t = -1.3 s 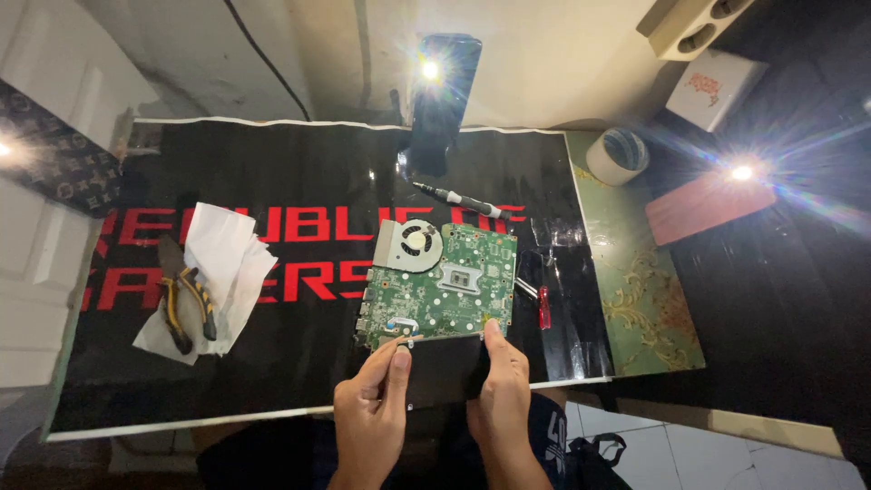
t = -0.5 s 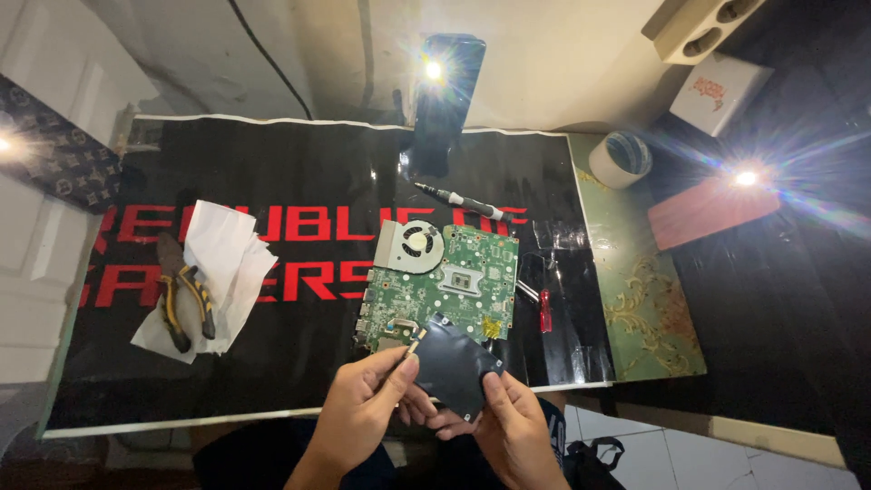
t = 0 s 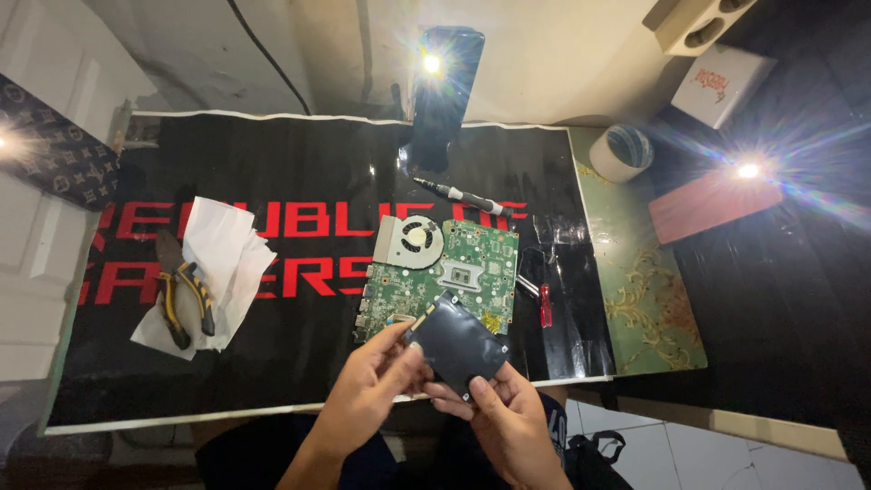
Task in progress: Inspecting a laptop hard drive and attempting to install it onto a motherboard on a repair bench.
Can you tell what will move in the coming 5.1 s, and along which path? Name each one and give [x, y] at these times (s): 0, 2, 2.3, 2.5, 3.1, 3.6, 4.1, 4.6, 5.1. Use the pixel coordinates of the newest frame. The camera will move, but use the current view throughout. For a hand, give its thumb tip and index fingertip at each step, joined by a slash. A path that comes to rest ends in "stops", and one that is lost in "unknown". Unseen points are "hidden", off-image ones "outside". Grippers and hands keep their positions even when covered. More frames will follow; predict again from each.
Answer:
laptop hard drive: [456, 346] [412, 331] [416, 340] [410, 353] [403, 365] [407, 367] [414, 372] [413, 372] [425, 396]
left hand: [418, 353]/[432, 329] [371, 323]/[434, 303] [370, 319]/[444, 319] [372, 325]/[448, 334] [376, 331]/[446, 348] [377, 332]/[455, 358] [387, 331]/[459, 370] [386, 330]/[458, 370] [402, 354]/[467, 394]

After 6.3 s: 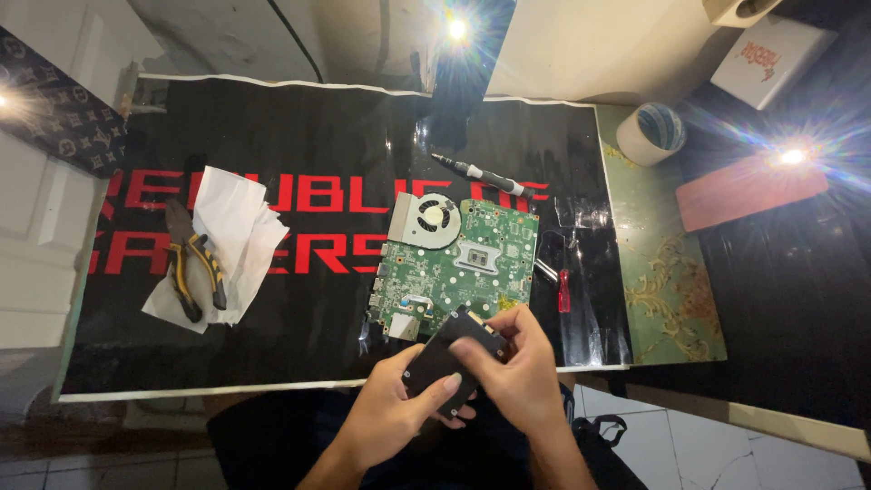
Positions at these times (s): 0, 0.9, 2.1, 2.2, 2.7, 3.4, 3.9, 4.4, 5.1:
laptop hard drive: [450, 362] [458, 380] [663, 282] [629, 293] [468, 283] [413, 266] [404, 185] [421, 197] [431, 194]
black drive connector cable: [548, 259] [548, 259] [548, 259] [548, 259] [548, 259] [548, 259] [548, 259] [563, 252] [511, 173]
small red screwdriver: [563, 290] [563, 290] [563, 290] [563, 290] [563, 290] [565, 285] [614, 281] stops
left hand: [458, 380]/[459, 365] [458, 408]/[454, 401] [413, 279]/[416, 290] [451, 288]/[458, 284] [477, 278]/[480, 248] [386, 239]/[436, 237] [368, 148]/[442, 154] [380, 158]/[465, 171] [457, 245]/[451, 164]
right hand: [464, 339]/[491, 340] [459, 356]/[492, 364] [682, 301]/[643, 270] [616, 322]/[620, 275] [480, 323]/[491, 298] [546, 311]/[543, 294] [606, 287]/[613, 276] [551, 259]/[560, 255] [507, 200]/[502, 193]

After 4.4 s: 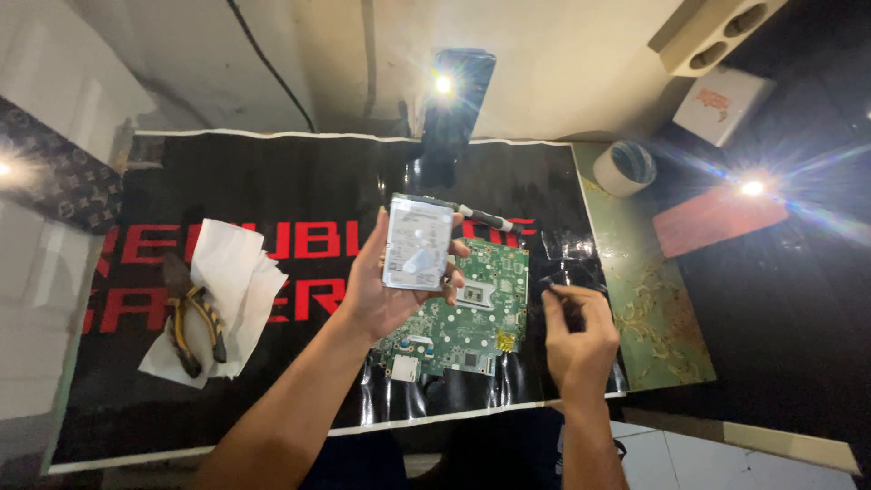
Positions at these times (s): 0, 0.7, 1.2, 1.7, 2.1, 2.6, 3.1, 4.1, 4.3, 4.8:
laptop hard drive: [418, 244] [427, 241] [461, 255] [461, 255] [440, 270] [449, 260] [446, 223] stops
black drive connector cable: [555, 290] [501, 217] [507, 236] [493, 230] [493, 220] [478, 214] [494, 207] stops
left hand: [377, 209]/[458, 217] [455, 289]/[444, 211] [470, 302]/[457, 212] [468, 300]/[457, 211] [432, 239]/[480, 277] [435, 225]/[460, 272] [422, 220]/[421, 203] stops
right hand: [543, 296]/[552, 291] [499, 241]/[493, 234] [505, 252]/[499, 249] [491, 252]/[490, 245] [487, 239]/[490, 233] [477, 234]/[482, 225] [501, 216]/[500, 214] [496, 220]/[499, 209] [496, 221]/[499, 212] [493, 229]/[497, 212]

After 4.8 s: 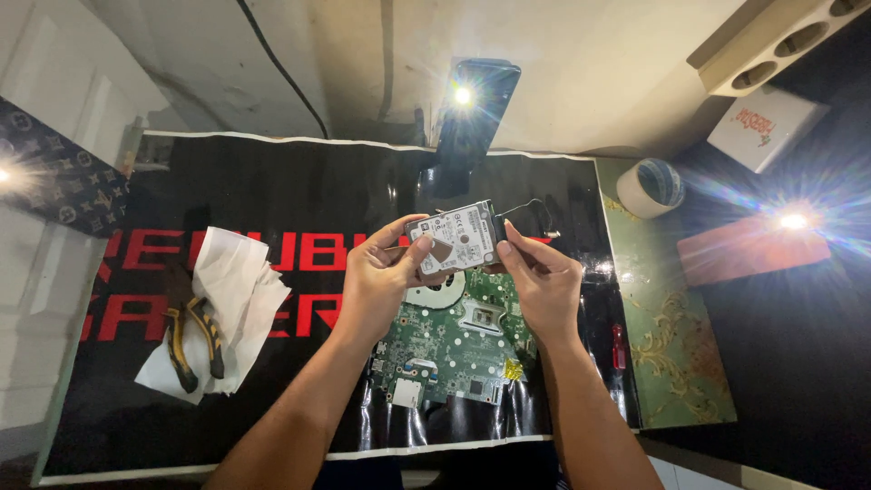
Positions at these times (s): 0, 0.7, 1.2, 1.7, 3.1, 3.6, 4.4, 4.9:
laptop hard drive: [452, 240] [451, 241] [451, 245] [446, 234] [450, 235] [472, 245] [460, 257] [458, 249]
black drive connector cable: [501, 227] [499, 228] [496, 230] [493, 218] [501, 214] [511, 230] [518, 246] [506, 231]
left hand: [430, 237]/[428, 214] [433, 238]/[430, 216] [432, 242]/[430, 220] [420, 234]/[415, 215] [433, 254]/[431, 230] [431, 289]/[475, 254] [440, 262]/[439, 233] [440, 256]/[434, 228]
right hand: [505, 248]/[511, 230] [501, 248]/[508, 232] [496, 254]/[503, 239] [483, 268]/[499, 218] [514, 237]/[496, 240] [508, 246]/[500, 250] [553, 236]/[545, 217] [557, 231]/[541, 207]

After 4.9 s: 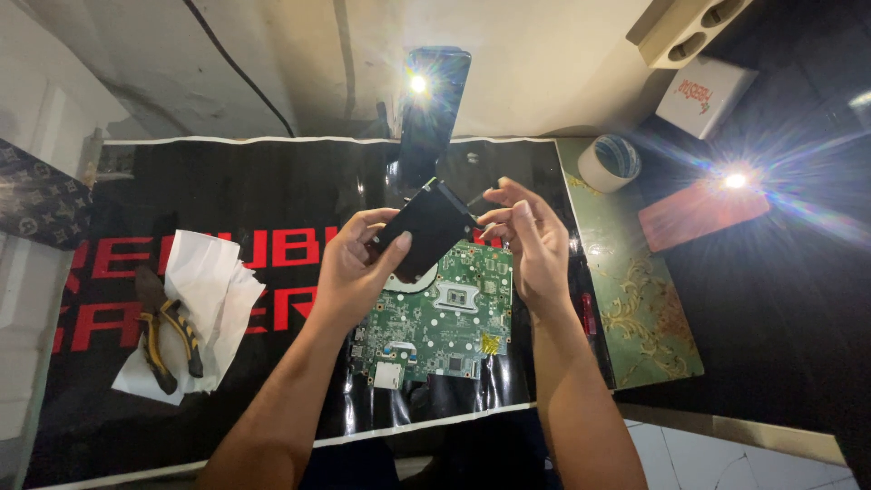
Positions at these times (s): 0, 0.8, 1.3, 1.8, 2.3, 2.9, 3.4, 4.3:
laptop hard drive: [425, 230] [586, 215] [557, 249] [546, 282] [561, 280] [562, 282] [559, 282] [547, 284]
black drive connector cable: [470, 210] [614, 165] [529, 213] [537, 243] [540, 246] [537, 246] [532, 247] [527, 245]
left hand: [408, 238]/[401, 213] [351, 205]/[355, 206] [345, 203]/[351, 203] [353, 206]/[360, 208] [358, 208]/[364, 210] [361, 211]/[366, 211] [363, 211]/[369, 214] [368, 212]/[373, 217]
right hand: [518, 205]/[502, 184] [619, 192]/[585, 164] [528, 273]/[558, 215] [526, 293]/[546, 249] [543, 288]/[559, 249] [544, 287]/[561, 249] [543, 287]/[557, 249] [531, 292]/[543, 250]

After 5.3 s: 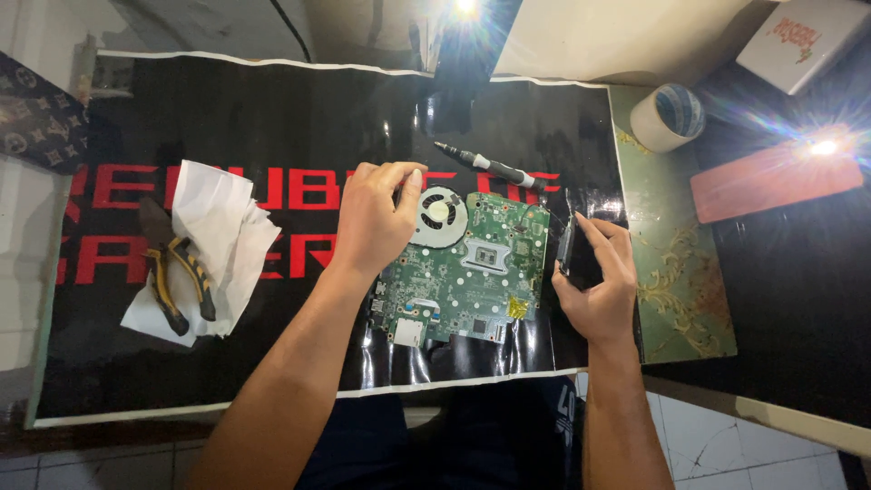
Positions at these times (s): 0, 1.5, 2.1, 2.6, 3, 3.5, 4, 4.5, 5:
laptop hard drive: [574, 250] [595, 248] [600, 247] [605, 243] [619, 239] [619, 241] [611, 245] [568, 241] [513, 310]
green motherboard with fan: [461, 265] [459, 258] [454, 259] [440, 238] [467, 197] [463, 273] [458, 283] [440, 265] [442, 258]
black drive connector cable: [569, 204] [578, 208] [571, 206] [578, 204] [592, 204] [591, 205] [584, 203] [560, 209] [504, 372]
left hand: [416, 178]/[428, 175] [438, 196]/[431, 186] [415, 234]/[419, 189] [391, 216]/[384, 168] [394, 241]/[401, 203] [421, 325]/[464, 325] [427, 342]/[456, 338] [349, 302]/[411, 292] [474, 226]/[489, 270]
right hand: [560, 262]/[580, 215] [574, 254]/[595, 214] [577, 251]/[599, 212] [580, 248]/[604, 212] [594, 242]/[619, 212] [601, 242]/[618, 211] [589, 245]/[616, 212] [540, 259]/[578, 213] [509, 304]/[483, 294]

